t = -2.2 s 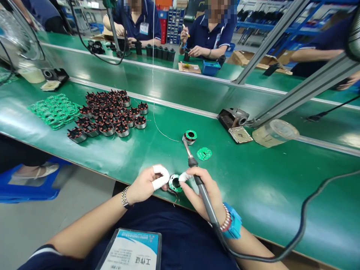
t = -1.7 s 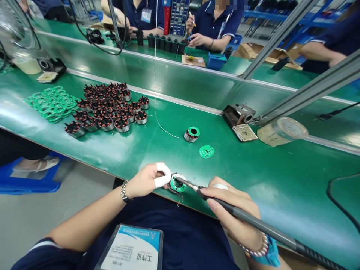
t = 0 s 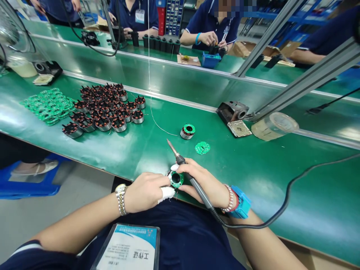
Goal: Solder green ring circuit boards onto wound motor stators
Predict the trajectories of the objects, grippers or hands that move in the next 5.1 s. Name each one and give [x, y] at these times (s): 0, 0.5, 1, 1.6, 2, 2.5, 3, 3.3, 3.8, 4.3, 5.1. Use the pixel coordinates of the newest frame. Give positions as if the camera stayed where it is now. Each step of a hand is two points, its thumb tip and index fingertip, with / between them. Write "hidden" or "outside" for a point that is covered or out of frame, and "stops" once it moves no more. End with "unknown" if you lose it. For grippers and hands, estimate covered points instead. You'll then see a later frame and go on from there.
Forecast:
soldering iron: [190, 177] [184, 177] [181, 180] [217, 199] [223, 205] [221, 196] [191, 181] [194, 184] [189, 183] [190, 182] [221, 212]
left hand: [171, 192]/[170, 195] [172, 180]/[169, 181] [168, 177]/[166, 180] [169, 177]/[168, 178] [168, 177]/[167, 178] [169, 177]/[167, 178] [165, 177]/[166, 173] [168, 184]/[171, 182] [177, 181]/[173, 182] [172, 179]/[169, 181] [170, 178]/[167, 178]
right hand: [178, 185]/[175, 174] [175, 175]/[170, 173] [173, 176]/[167, 178] [201, 190]/[194, 180] [202, 193]/[192, 189] [204, 189]/[196, 181] [178, 188]/[176, 173] [176, 188]/[180, 173] [179, 177]/[173, 175] [178, 176]/[176, 171] [203, 198]/[193, 193]

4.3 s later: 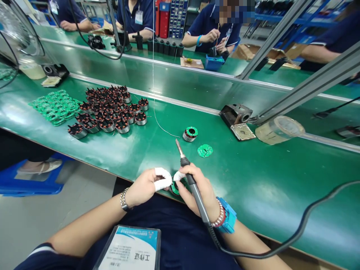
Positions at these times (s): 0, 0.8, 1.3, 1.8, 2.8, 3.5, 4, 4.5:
soldering iron: [192, 184] [224, 217] [223, 217] [223, 205] [191, 189] [197, 182] [200, 187] [199, 187]
stator with green ring board: [175, 187] [177, 186] [178, 186] [178, 185] [177, 184] [179, 178] [184, 182] [183, 182]
left hand: [174, 182]/[171, 184] [172, 180]/[169, 180] [173, 180]/[169, 180] [172, 178]/[169, 180] [166, 181]/[168, 182] [167, 189]/[170, 172] [170, 182]/[177, 179] [166, 180]/[176, 176]
right hand: [180, 179]/[178, 174] [205, 201]/[195, 196] [204, 202]/[194, 196] [204, 195]/[198, 187] [176, 191]/[177, 177] [182, 184]/[184, 170] [184, 189]/[185, 173] [182, 189]/[185, 173]

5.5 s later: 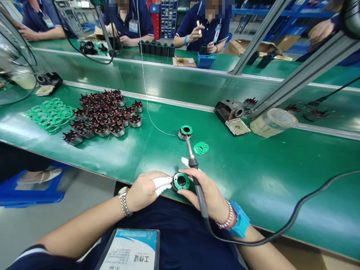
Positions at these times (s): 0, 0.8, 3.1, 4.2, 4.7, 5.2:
soldering iron: [197, 185] [195, 186] [319, 139] [331, 140] [326, 142] [323, 143]
stator with green ring board: [181, 181] [180, 180] [198, 65] stops
copper-wound motor stator: hidden hidden [225, 99] [225, 99] [218, 95] [227, 98]
copper-wound motor stator: hidden hidden [233, 75] hidden [258, 65] [258, 65]
left hand: [169, 184]/[173, 180] [168, 188]/[175, 180] [207, 94]/[213, 88] [221, 94]/[221, 87] [232, 99]/[219, 100] [229, 100]/[235, 94]
right hand: [181, 189]/[183, 173] [179, 185]/[181, 172] [295, 134]/[299, 129] [307, 137]/[304, 133] [303, 139]/[302, 134] [298, 139]/[299, 134]

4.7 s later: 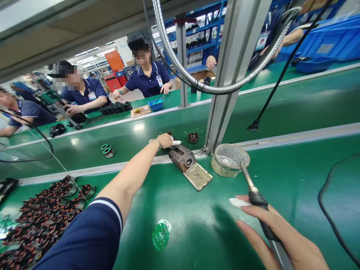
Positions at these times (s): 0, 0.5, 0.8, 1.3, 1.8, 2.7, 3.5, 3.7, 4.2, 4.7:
soldering iron: [268, 227] [266, 226] [261, 226] [245, 240] [228, 255] [163, 256] outside outside outside outside
green ring circuit board: [161, 235] [161, 235] [161, 235] [161, 235] [161, 235] [158, 238] outside outside outside outside
copper-wound motor stator: [170, 140] [180, 139] [178, 142] [152, 139] [96, 208] [83, 221] [94, 244] outside outside outside
copper-wound motor stator: [193, 138] [193, 138] [185, 139] [154, 137] [93, 209] [97, 230] stops
copper-wound motor stator: [152, 143] [152, 143] [152, 143] hidden hidden [72, 200] [95, 193] stops
left hand: [181, 143]/[173, 145] [179, 143]/[184, 134] [174, 145]/[183, 137] [153, 149]/[156, 136] [96, 216]/[105, 196] [78, 194]/[84, 180] [96, 250]/[98, 243] outside outside outside
right hand: [243, 222]/[240, 208] [239, 222]/[238, 207] [235, 222]/[233, 206] unknown

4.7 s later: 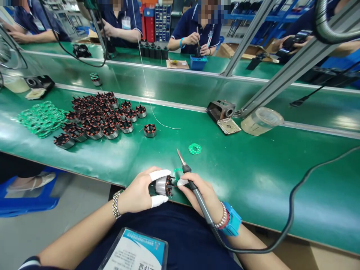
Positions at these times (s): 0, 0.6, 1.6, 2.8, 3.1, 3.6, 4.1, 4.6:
soldering iron: [194, 187] [218, 188] [213, 192] [213, 191] [214, 191] [211, 195] [212, 196] [261, 162]
copper-wound motor stator: [163, 186] [163, 179] stops
left hand: [167, 197]/[172, 174] [165, 187]/[167, 169] stops
right hand: [183, 185]/[180, 180] [202, 181]/[197, 180] [199, 187]/[192, 185] [199, 186]/[193, 183] [200, 187]/[193, 183] [200, 190]/[192, 188] [199, 190]/[191, 187] [244, 153]/[242, 147]

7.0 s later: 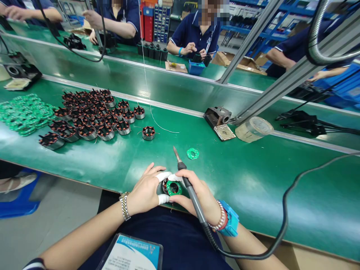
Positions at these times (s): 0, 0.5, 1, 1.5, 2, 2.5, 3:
soldering iron: [190, 187] [186, 189] [186, 190] [190, 191] [182, 189] [185, 189] [187, 187]
left hand: [170, 195]/[174, 177] [171, 195]/[175, 176] [171, 195]/[175, 174] [172, 197]/[171, 171] [157, 182]/[157, 186] [150, 185]/[153, 185] [171, 185]/[169, 186]
right hand: [169, 196]/[174, 176] [170, 194]/[172, 179] [168, 193]/[172, 180] [170, 199]/[177, 178] [168, 192]/[170, 178] [172, 196]/[171, 180] [174, 182]/[171, 179]

